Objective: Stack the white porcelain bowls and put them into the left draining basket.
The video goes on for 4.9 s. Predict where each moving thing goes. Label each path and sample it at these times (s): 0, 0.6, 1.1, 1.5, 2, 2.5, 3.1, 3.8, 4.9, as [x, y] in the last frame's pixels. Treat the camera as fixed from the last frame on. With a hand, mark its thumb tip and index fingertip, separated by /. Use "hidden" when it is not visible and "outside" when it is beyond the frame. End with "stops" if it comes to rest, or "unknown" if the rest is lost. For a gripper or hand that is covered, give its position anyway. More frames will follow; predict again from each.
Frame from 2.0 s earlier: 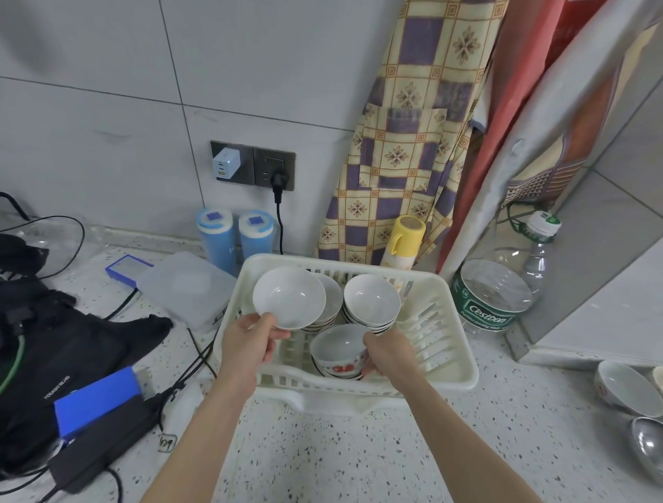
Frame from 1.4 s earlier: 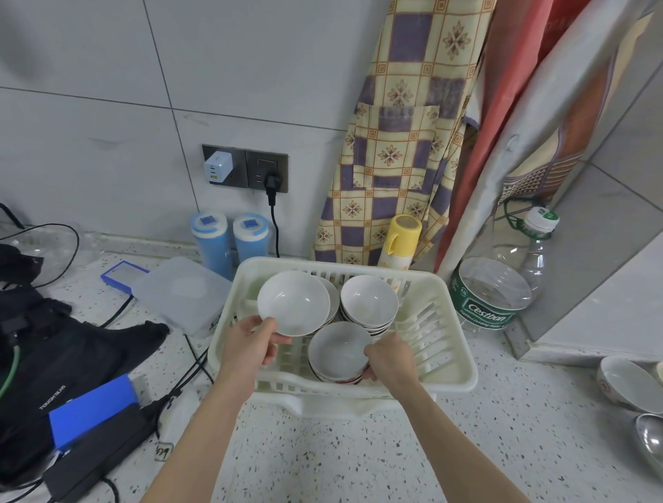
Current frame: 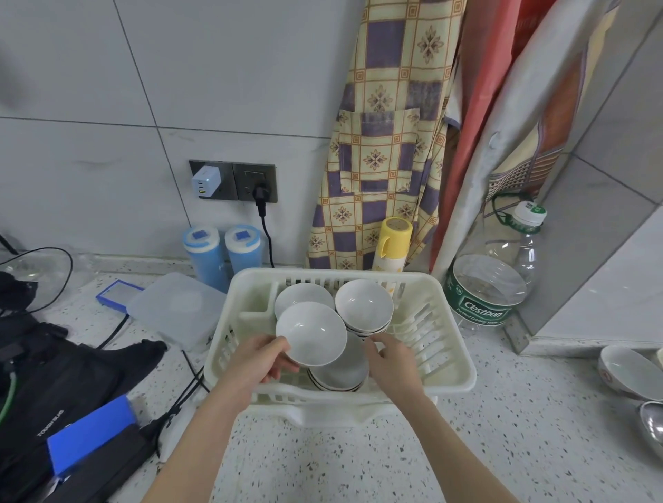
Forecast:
white porcelain bowl: [311, 333] [339, 356] [340, 357] [340, 355] [339, 356] [339, 355] [347, 357] stops
bluish-white porcelain bowl: hidden hidden hidden hidden hidden hidden outside outside [656, 497]
left hand: [283, 346]/[292, 347] [313, 344]/[315, 359] [312, 349]/[305, 349] [311, 348]/[305, 349] [310, 347]/[300, 345] [316, 355]/[300, 348] [346, 369]/[348, 354] outside outside
right hand: [367, 339]/[363, 344] [373, 360]/[355, 355] [372, 358]/[360, 353] [374, 359]/[364, 343] [369, 350]/[368, 341] [364, 358]/[371, 371] [507, 394]/[498, 373] outside outside

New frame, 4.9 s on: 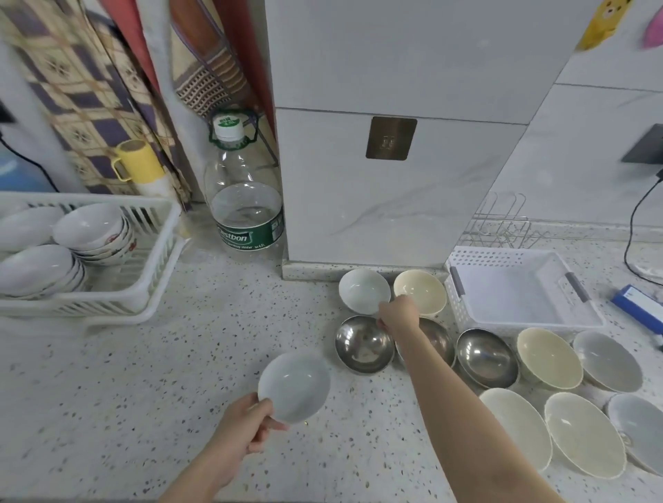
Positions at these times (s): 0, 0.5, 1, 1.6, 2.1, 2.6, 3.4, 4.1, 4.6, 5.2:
bluish-white porcelain bowl: [294, 387] [242, 362] [111, 297] outside [11, 228] [10, 228] [30, 235] [52, 232] [111, 261] [111, 271]
pale greenish-white porcelain bowl: [365, 291] [356, 290] [252, 275] [100, 258] [97, 271] [108, 276] [102, 278] [60, 272] hidden hidden
left hand: [268, 416]/[277, 405] [212, 393]/[224, 377] [63, 330]/[84, 323] outside outside outside/[1, 254] outside/[5, 257] outside/[12, 244] [49, 266]/[65, 271] [45, 283]/[53, 291]
right hand: [388, 313]/[384, 313] [376, 307]/[370, 311] [276, 282]/[270, 297] [117, 254]/[124, 268] [125, 266]/[118, 269] [128, 274]/[141, 270] [120, 279]/[132, 259] [87, 226]/[86, 236] [119, 257]/[110, 250] [125, 267]/[125, 268]

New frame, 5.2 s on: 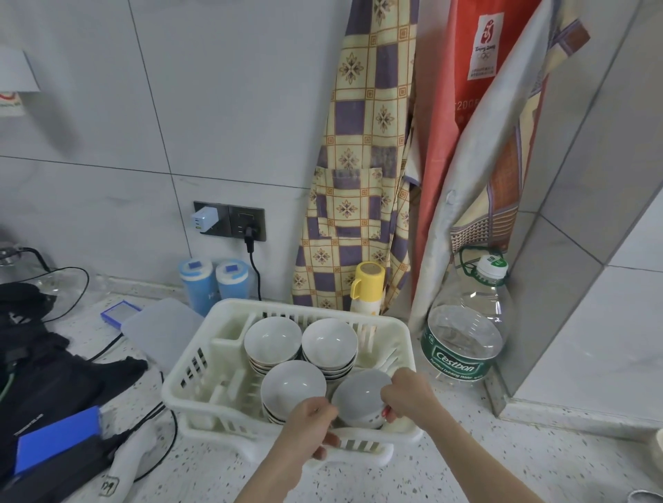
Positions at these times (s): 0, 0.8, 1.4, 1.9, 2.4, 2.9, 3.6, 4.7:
left hand: [332, 413]/[339, 423] [343, 420]/[337, 404] [336, 430]/[341, 425] outside outside outside outside outside
right hand: [396, 399]/[389, 400] [391, 404]/[388, 399] [424, 431]/[411, 415] outside outside outside outside outside

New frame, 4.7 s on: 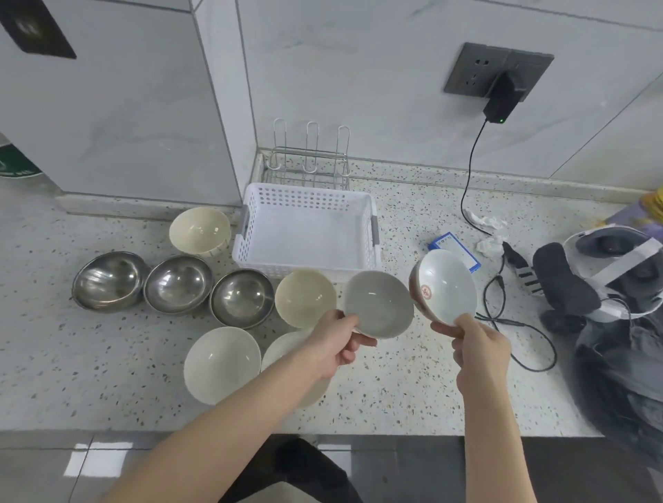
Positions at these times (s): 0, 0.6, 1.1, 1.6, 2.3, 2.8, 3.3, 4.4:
white bowl with red stamp inside: [444, 287] [134, 261] outside outside outside outside outside hidden
plain white porcelain bowl: [378, 305] [14, 290] outside outside outside outside outside outside
left hand: [352, 328]/[357, 321] outside/[3, 316] outside outside outside outside outside outside
right hand: [456, 326]/[452, 328] [175, 292]/[148, 307] outside outside outside outside outside outside

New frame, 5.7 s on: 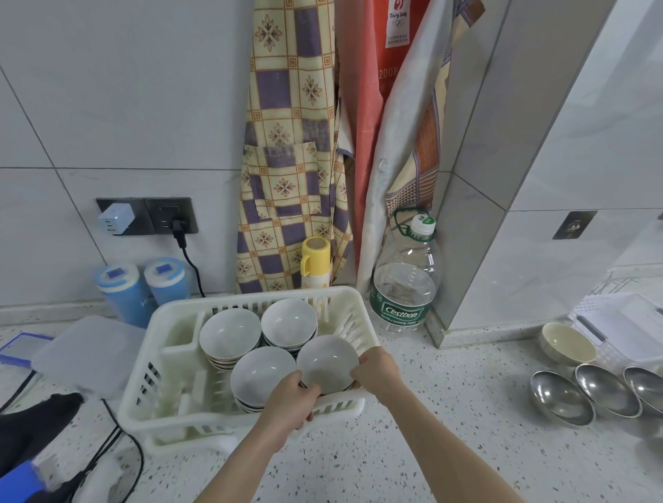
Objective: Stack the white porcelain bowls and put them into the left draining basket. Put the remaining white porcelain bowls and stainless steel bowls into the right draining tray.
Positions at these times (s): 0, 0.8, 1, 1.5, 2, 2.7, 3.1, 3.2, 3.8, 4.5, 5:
ivory bowl with green print: hidden outside outside outside outside outside outside outside outside outside [637, 354]
left hand: [312, 387]/[312, 388] [318, 396]/[313, 377] [324, 414]/[328, 401] [472, 467]/[480, 458] [633, 480]/[637, 474] outside outside outside outside outside [646, 373]/[630, 369]
right hand: [363, 378]/[356, 375] [361, 365]/[358, 361] [387, 381]/[380, 373] [535, 434]/[521, 425] outside outside outside outside outside outside outside

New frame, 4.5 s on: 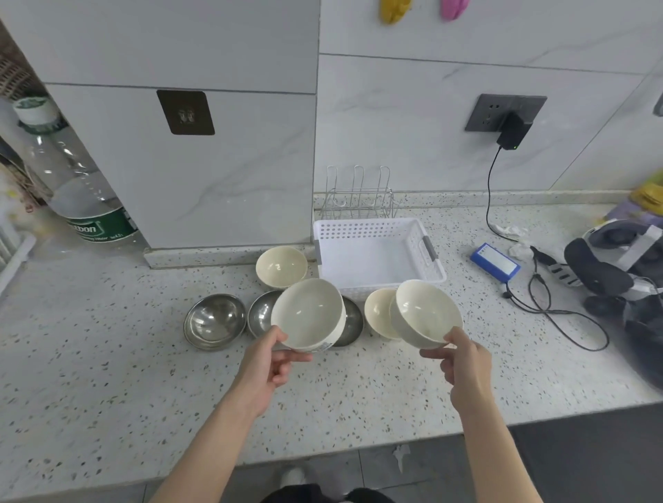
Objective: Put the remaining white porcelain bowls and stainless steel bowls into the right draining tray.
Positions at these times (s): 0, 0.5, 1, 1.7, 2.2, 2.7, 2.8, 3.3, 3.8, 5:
ivory bowl with green print: [309, 315] [296, 280] [298, 255] [316, 245] [317, 246] [322, 246] [328, 245] [352, 240] [346, 237] [346, 239]
ivory porcelain bowl: [426, 314] [394, 244] [366, 220] [366, 213] [372, 216] stops
left hand: [287, 338]/[295, 332] [278, 299]/[284, 296] [288, 273]/[292, 273] [303, 261]/[306, 262] [304, 260]/[308, 261] [310, 260]/[313, 264] [314, 260]/[316, 264] [336, 250]/[338, 253] [331, 241]/[321, 236] [284, 253]/[283, 253]
right hand: [445, 340]/[437, 340] [409, 259]/[406, 272] [374, 248]/[372, 257] [361, 253]/[357, 262] [361, 249]/[360, 262] [383, 242]/[378, 257] [385, 238]/[379, 250] [376, 242]/[369, 244] [367, 239]/[365, 243] [364, 251]/[363, 257]

